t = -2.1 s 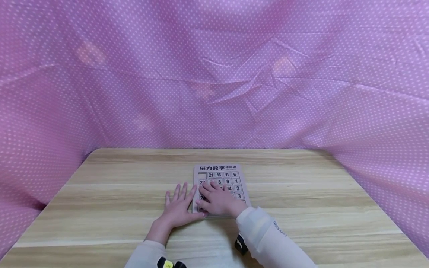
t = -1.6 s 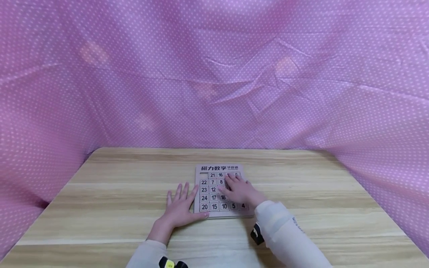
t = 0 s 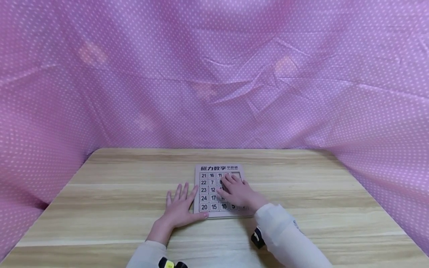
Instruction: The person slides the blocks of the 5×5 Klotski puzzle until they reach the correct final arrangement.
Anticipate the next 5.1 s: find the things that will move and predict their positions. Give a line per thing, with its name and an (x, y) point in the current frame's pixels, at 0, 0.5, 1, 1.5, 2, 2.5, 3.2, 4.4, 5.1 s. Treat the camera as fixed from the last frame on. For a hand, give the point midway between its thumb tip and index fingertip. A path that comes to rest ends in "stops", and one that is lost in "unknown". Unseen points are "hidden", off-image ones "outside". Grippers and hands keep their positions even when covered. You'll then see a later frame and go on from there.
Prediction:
number 20 tile: (204, 207) (204, 207) (204, 207) (204, 207) (204, 207) (204, 207) (208, 208) hidden (215, 207)
right hand: (217, 184) (229, 203) (236, 213) unknown

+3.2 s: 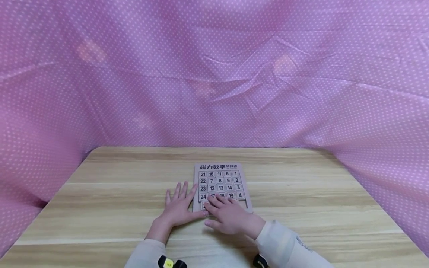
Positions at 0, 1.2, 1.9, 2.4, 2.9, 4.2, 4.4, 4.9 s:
right hand: (201, 212) (199, 195) unknown

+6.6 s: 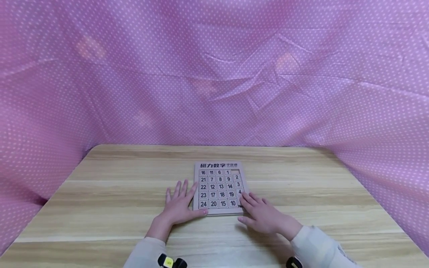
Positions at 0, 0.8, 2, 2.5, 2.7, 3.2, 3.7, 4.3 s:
number 24 tile: (204, 204) (204, 204) hidden (213, 204) stops

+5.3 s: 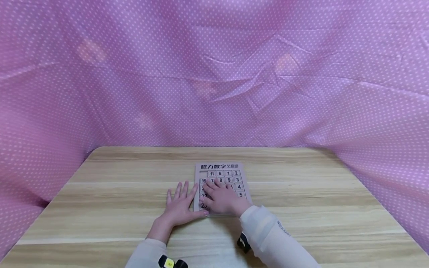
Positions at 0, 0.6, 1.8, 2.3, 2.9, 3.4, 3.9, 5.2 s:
number 10 tile: hidden (244, 205) (244, 205) hidden hidden (242, 203) (241, 198) (241, 195)

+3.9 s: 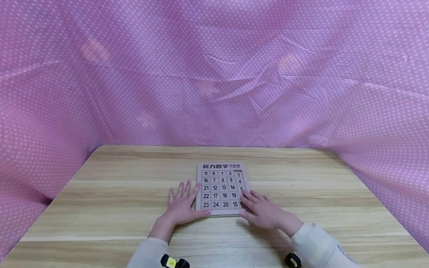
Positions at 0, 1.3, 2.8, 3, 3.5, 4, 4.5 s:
number 23 tile: (206, 205) hidden (216, 205) stops

